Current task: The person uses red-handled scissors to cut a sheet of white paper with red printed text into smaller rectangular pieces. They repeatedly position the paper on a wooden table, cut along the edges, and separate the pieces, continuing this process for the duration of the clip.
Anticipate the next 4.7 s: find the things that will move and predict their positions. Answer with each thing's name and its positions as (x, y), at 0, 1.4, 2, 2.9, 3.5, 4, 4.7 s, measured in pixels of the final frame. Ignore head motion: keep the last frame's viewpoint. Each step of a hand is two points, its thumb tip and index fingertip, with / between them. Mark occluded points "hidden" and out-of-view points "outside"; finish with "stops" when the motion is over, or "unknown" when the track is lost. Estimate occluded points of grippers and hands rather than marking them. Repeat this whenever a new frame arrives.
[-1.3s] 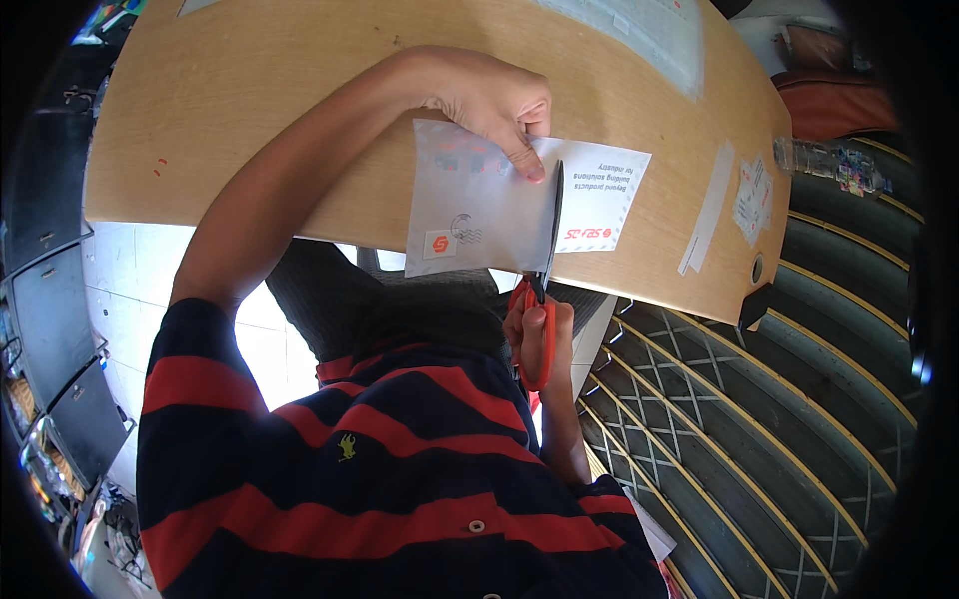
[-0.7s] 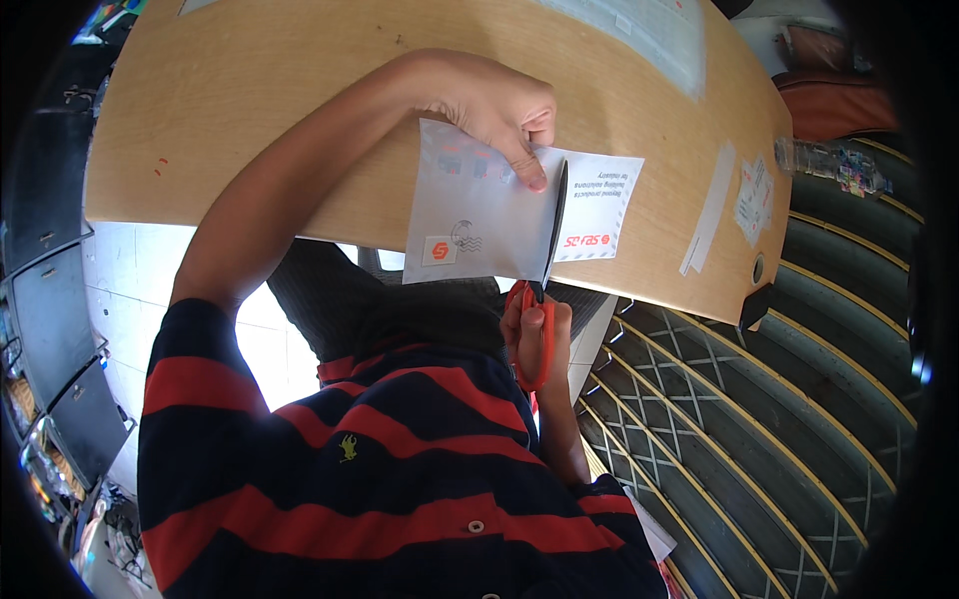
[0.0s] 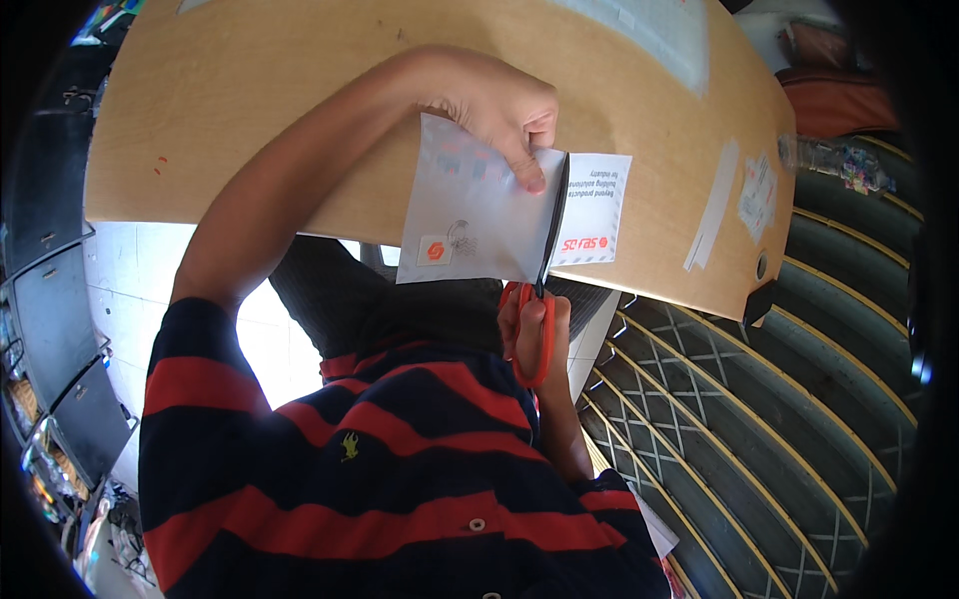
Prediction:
red-handled scissors: (539, 288) (565, 355) (532, 347) (540, 329) (534, 318) (537, 319) (580, 345)
small printed paper piece: (502, 210) (585, 198) (675, 177) (761, 184) stops
wide white paper strip with black mark: (713, 205) (713, 205) (713, 205) (701, 216) (669, 243) (829, 120) (754, 106)
left hand: (534, 200)/(515, 186) (574, 241)/(623, 199) (653, 170)/(703, 182) (708, 220)/(731, 201) (612, 261)/(652, 265) (806, 67)/(835, 93) (650, 37)/outside
right hand: (537, 300)/(513, 324) (561, 372)/(527, 347) (526, 345)/(519, 345) (538, 328)/(516, 342) (528, 322)/(523, 346) (540, 318)/(508, 327) (556, 361)/(567, 347)

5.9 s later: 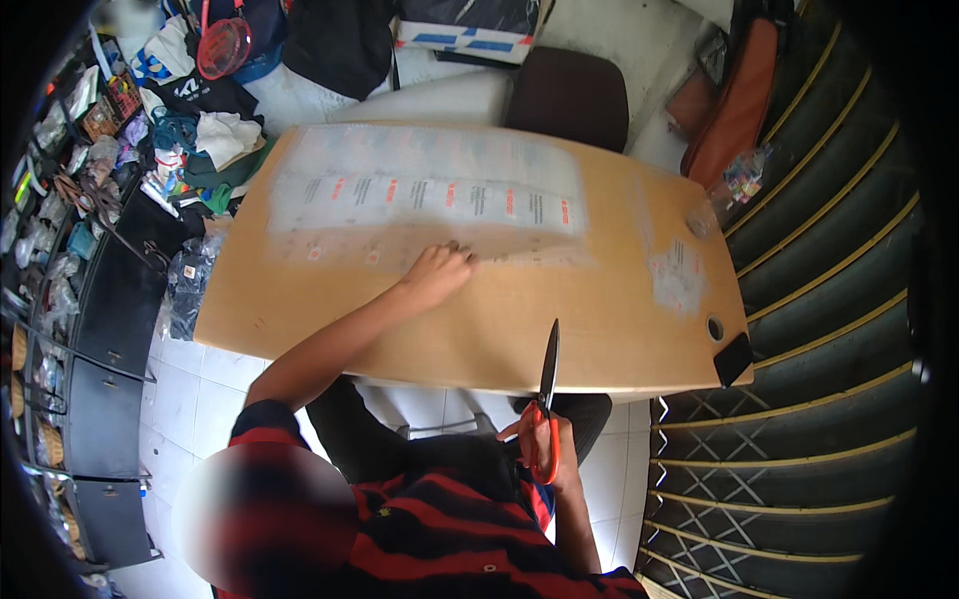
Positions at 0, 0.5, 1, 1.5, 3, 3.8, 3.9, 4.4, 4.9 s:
red-handled scissors: (544, 407) (547, 456) (542, 468) (548, 459) (552, 460) (551, 450) (551, 449) (550, 443) (547, 434)
long paper sheet with red print: (427, 225) (426, 328) (418, 333) (401, 328) (398, 338) stops
left hand: (458, 273)/(463, 262) (495, 392)/(500, 352) (473, 390)/(489, 368) (496, 391)/(499, 362) (510, 402)/(529, 384) (517, 401)/(533, 388) stops
right hand: (544, 421)/(523, 441) (544, 468)/(522, 477) (548, 477)/(526, 500) (556, 463)/(531, 497) (547, 462)/(538, 496) (549, 451)/(546, 495) (549, 451)/(546, 496) (549, 442)/(546, 491) (548, 433)/(543, 483)

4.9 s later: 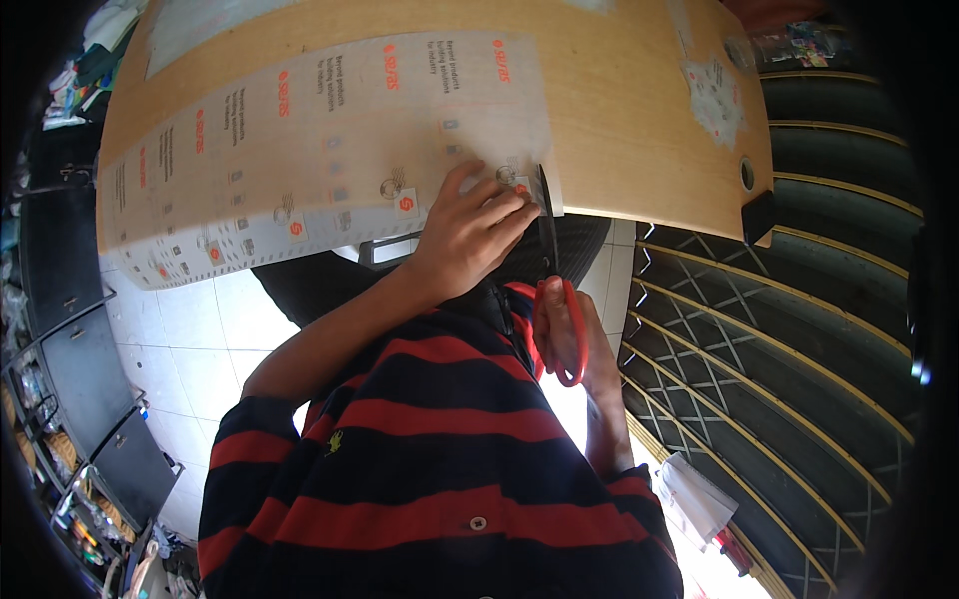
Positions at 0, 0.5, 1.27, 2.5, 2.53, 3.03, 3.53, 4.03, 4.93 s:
red-handled scissors: (553, 274) (555, 265) (556, 247) (556, 219) (556, 218) (558, 208) (560, 198) (559, 184) (557, 153)
long paper sheet with red print: (327, 154) (327, 156) (328, 158) (329, 161) (328, 160) (332, 163) (333, 167) (333, 171) (319, 174)
left hand: (512, 224)/(533, 208) (513, 226)/(534, 214) (516, 229)/(535, 219) (522, 231)/(535, 222) (522, 230)/(534, 222) (528, 237)/(539, 227) stops
right hand: (556, 276)/(545, 339) (560, 268)/(549, 331) (560, 248)/(550, 319) (561, 215)/(552, 285) (561, 214)/(552, 285) (563, 199)/(552, 278) (567, 193)/(555, 267) (571, 172)/(551, 250) (567, 138)/(556, 224)

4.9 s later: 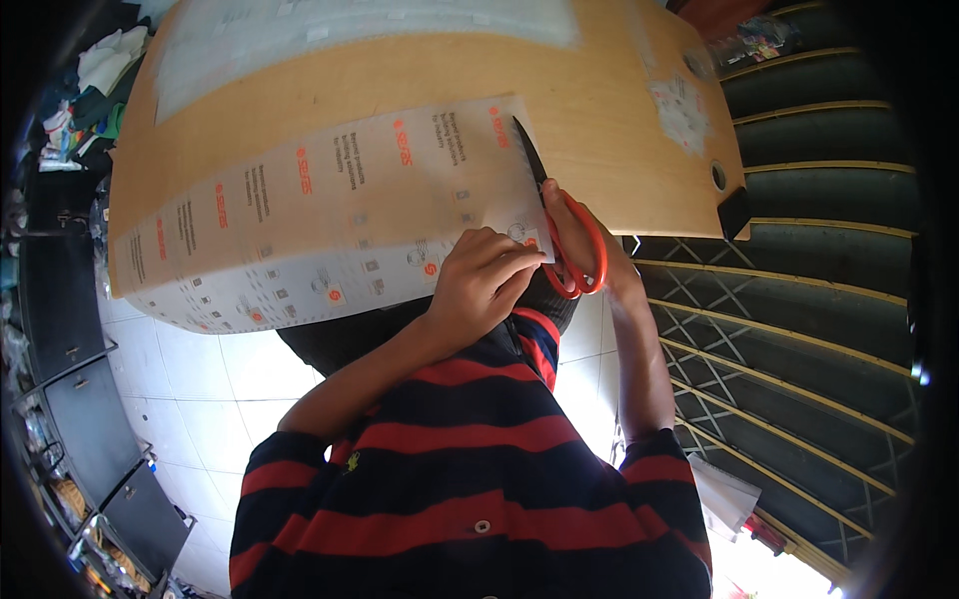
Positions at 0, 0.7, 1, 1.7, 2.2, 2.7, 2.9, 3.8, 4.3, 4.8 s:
red-handled scissors: (545, 189) (531, 147) (530, 119) (604, 256) (603, 280) (554, 306) (515, 314) (532, 317) (524, 328) (510, 306)
long paper sheet with red print: (339, 223) (326, 219) (306, 208) (287, 171) (287, 171) (277, 182) (279, 194) (330, 172) (344, 175) (340, 180)
thin white paper strip: hidden hidden hidden (529, 122) (576, 166) (597, 172) stops
left hand: (532, 265)/(541, 257) (516, 257)/(527, 248) (499, 246)/(499, 232) (529, 173)/(529, 132) (563, 216)/(581, 177) (345, 178)/(302, 145) (333, 197)/(291, 161) (463, 84)/(436, 51) (444, 57)/(419, 48) (442, 54)/(423, 51)
right hand: (553, 175)/(551, 251) (530, 124)/(541, 193) (523, 95)/(538, 170) (634, 261)/(588, 309) (634, 292)/(585, 331) (539, 343)/(540, 344) (513, 343)/(507, 342) (528, 333)/(511, 354) (524, 337)/(514, 376) (502, 324)/(507, 362)

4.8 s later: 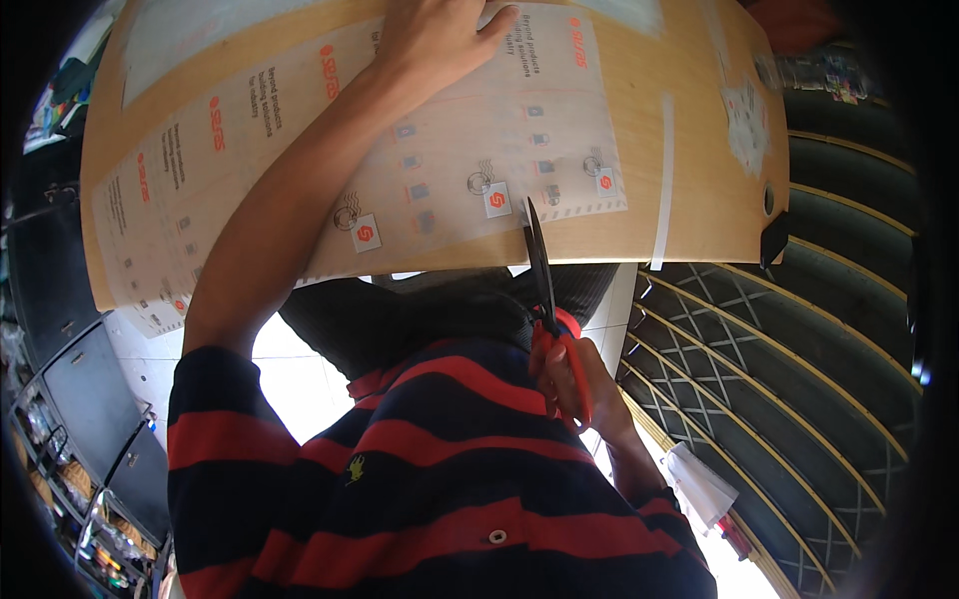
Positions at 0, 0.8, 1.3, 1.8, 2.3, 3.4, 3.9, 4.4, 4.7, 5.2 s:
red-handled scissors: (551, 320) (551, 317) (549, 308) (548, 296) (549, 289) (545, 269) (542, 263) (540, 250) (545, 233) (541, 228)
left hand: (505, 8)/(478, 1) (498, 6)/(478, 0) outside outside outside outside/(491, 1) stops
right hand: (543, 344)/(540, 378) (542, 338)/(542, 376) (548, 321)/(548, 372) (547, 307)/(549, 367) (548, 296)/(547, 358) (542, 275)/(546, 341) (539, 271)/(545, 337) (560, 251)/(541, 331) (556, 229)/(545, 308) (558, 216)/(550, 311)

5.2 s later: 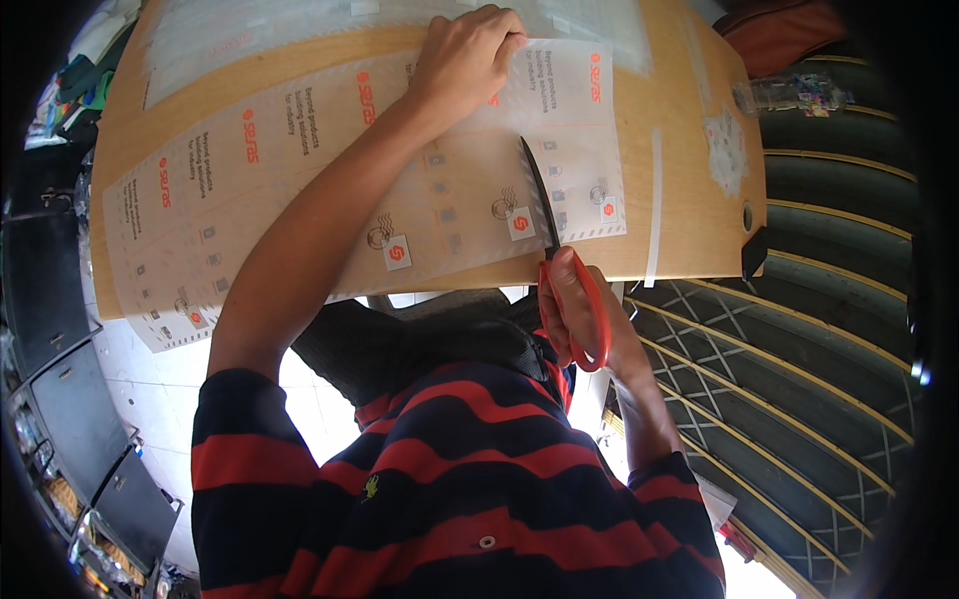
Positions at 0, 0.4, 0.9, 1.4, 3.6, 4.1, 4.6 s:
red-handled scissors: (553, 250) (557, 239) (559, 219) (557, 219) (548, 163) (545, 151) (541, 139)
left hand: (519, 37)/(510, 36) (519, 38)/(513, 35) (517, 34)/(510, 35) (517, 34)/(509, 34) (511, 32)/(512, 32) (509, 32)/(515, 27) (492, 26)/(508, 11)
right hand: (570, 238)/(560, 325) (564, 223)/(558, 304) (574, 208)/(551, 291) (570, 210)/(561, 299) (560, 153)/(559, 240) (555, 143)/(558, 227) (550, 130)/(555, 211)

